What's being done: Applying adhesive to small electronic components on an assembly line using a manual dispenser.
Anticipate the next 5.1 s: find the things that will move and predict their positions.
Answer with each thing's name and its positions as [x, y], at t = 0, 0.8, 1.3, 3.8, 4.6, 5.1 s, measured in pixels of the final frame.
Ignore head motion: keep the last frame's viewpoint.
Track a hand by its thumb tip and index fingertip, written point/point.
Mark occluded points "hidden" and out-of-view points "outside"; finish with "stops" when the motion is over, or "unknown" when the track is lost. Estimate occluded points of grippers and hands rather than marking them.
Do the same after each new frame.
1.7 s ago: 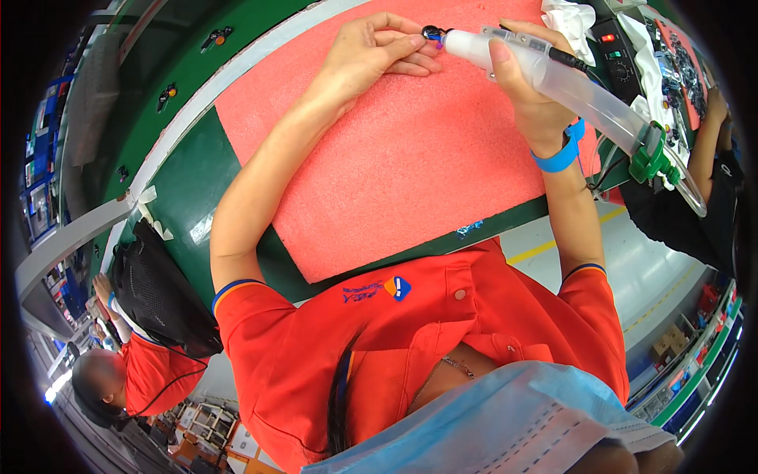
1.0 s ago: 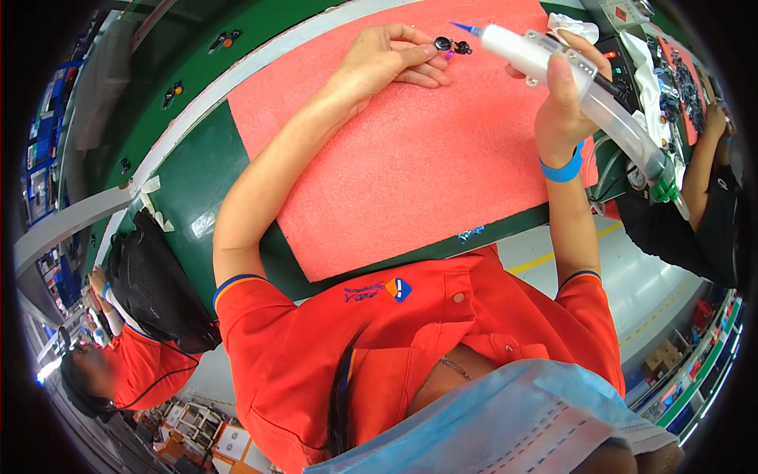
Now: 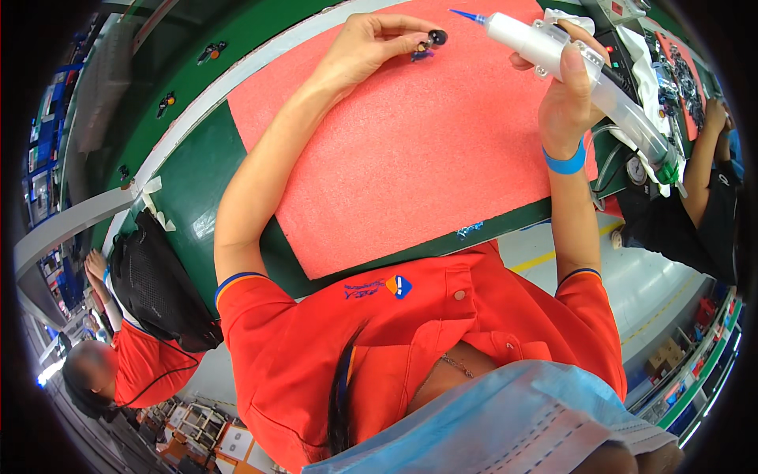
glue syringe dispenser with blue tip: [580, 78] [559, 93] [561, 97] [539, 72] [548, 83] [646, 118]
small black electronic component: [431, 43] [437, 47] [439, 49] [267, 6] stops
right hand: [572, 53]/[559, 21] [505, 61]/[521, 38] [505, 61]/[520, 39] [482, 57]/[495, 29] [526, 46]/[544, 24] [641, 72]/[656, 68]

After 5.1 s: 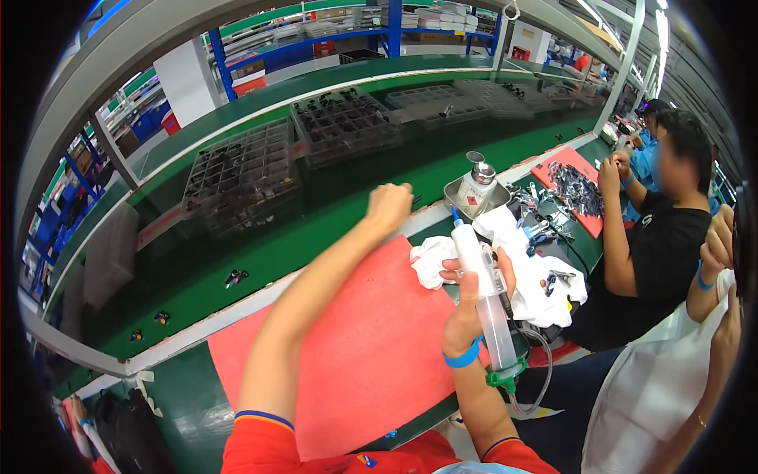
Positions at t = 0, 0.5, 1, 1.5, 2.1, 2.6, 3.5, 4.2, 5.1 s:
glue syringe dispenser with blue tip: [486, 301] [452, 305] [409, 322] [407, 323] [405, 324] [407, 322] [410, 340] [397, 342] [398, 340]
small black electronic component: [382, 214] [357, 239] [332, 302] [335, 305] [333, 306] [335, 310] [319, 312] hidden [317, 317]
left hand: [403, 197]/[401, 197] [352, 239]/[351, 245] [326, 301]/[332, 300] [329, 304]/[337, 301] stops
right hand: [462, 274]/[489, 248] [429, 283]/[443, 254] [373, 315]/[385, 289] [369, 317]/[378, 295] [367, 318]/[375, 299] [371, 316]/[378, 297] [376, 332]/[382, 305] [365, 332]/[369, 307] [366, 329]/[368, 309]

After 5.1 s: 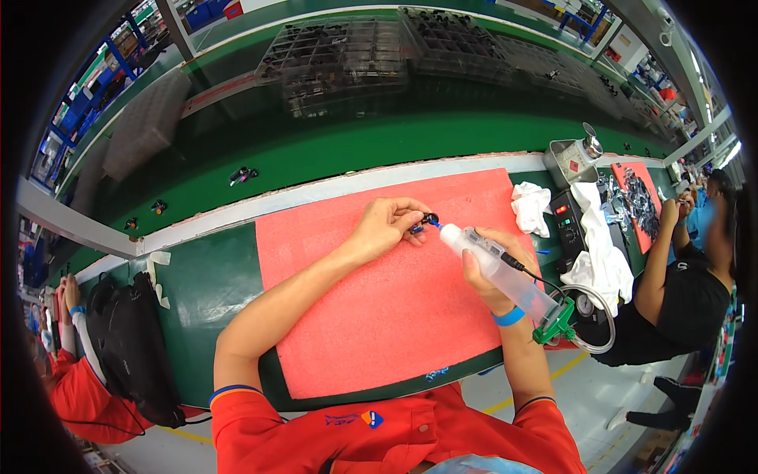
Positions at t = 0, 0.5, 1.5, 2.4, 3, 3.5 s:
glue syringe dispenser with blue tip: [499, 271] [513, 268] [516, 251] [514, 254] [514, 250] [519, 249]
small black electronic component: [425, 222] [389, 148] [316, 153] stops
left hand: [420, 212]/[429, 215] [367, 137]/[363, 135] [439, 234]/[415, 239] [284, 67]/[280, 61] [272, 72]/[267, 66] [420, 184]/[420, 193]
right hand: [467, 250]/[481, 230] [489, 242]/[514, 218] [494, 228]/[516, 200] [490, 236]/[511, 211] [488, 231]/[509, 205] [500, 226]/[518, 199]

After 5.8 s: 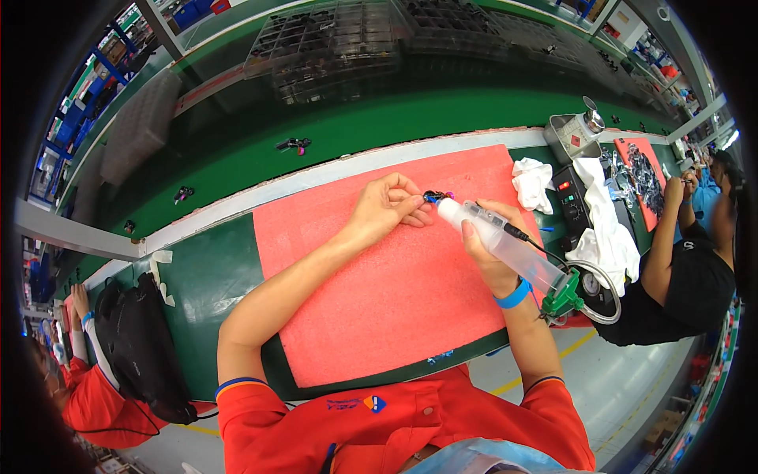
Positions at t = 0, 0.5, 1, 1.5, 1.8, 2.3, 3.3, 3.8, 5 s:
glue syringe dispenser with blue tip: hidden hidden [502, 242] [532, 244] [527, 250] [503, 253] [501, 247] [518, 246] [517, 241]
small black electronic component: hidden [436, 197] [437, 197] [430, 195] [420, 200] [421, 205] [417, 205] [369, 128] [327, 134]

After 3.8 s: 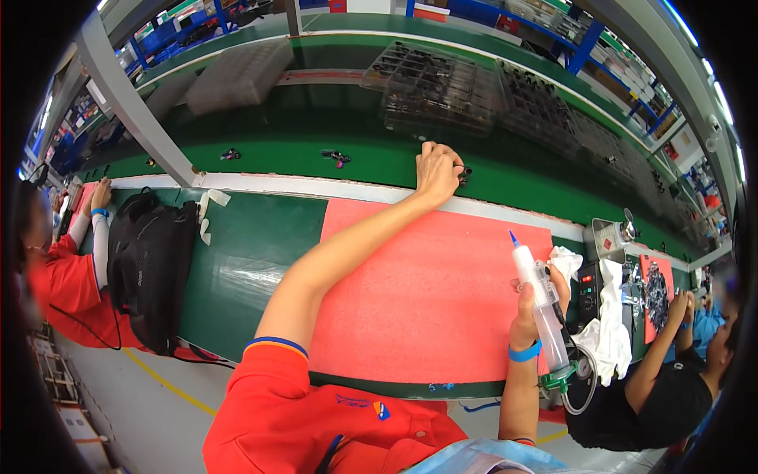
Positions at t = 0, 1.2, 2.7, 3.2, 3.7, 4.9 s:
small black electronic component: [463, 175] [437, 164] stops
left hand: [458, 169]/[459, 168] [416, 128]/[426, 134] [400, 112]/[409, 123] [431, 90]/[425, 81] [444, 101]/[424, 93] [469, 245]/[468, 246]
right hand: [526, 287]/[552, 267] [526, 280]/[549, 264] [518, 288]/[543, 271] [528, 293]/[551, 272] [519, 285]/[544, 268] [511, 284]/[531, 269]

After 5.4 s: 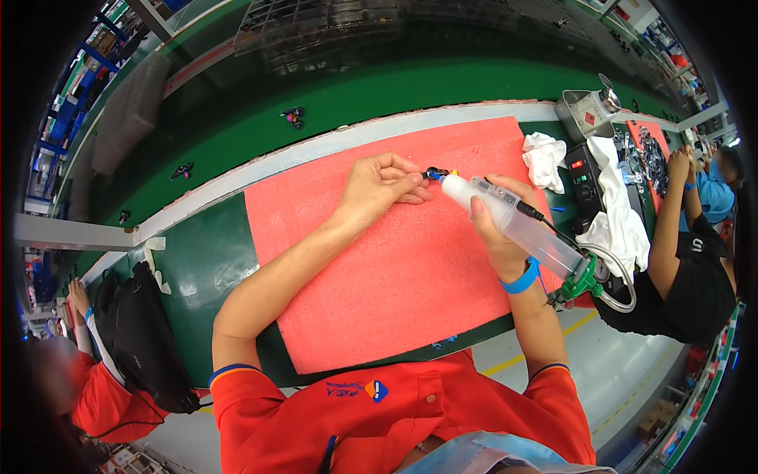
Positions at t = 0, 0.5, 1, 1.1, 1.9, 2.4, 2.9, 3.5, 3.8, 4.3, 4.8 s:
glue syringe dispenser with blue tip: [513, 223] [515, 224] [528, 223] [539, 230] [511, 232] [509, 235] [529, 224] [541, 216] [531, 226] [529, 211] [527, 203]
small black electronic component: [437, 174] [436, 173] [436, 172] [436, 171] [424, 176] [427, 180] [429, 157] [383, 91] stops
right hand: [472, 200]/[493, 176] [472, 199]/[491, 177] [486, 199]/[506, 174] [511, 213]/[532, 177] [472, 211]/[493, 180] [472, 211]/[489, 182] [495, 201]/[515, 176] [518, 192]/[535, 164] [505, 205]/[524, 170] [502, 189]/[518, 160] [504, 183]/[519, 158]

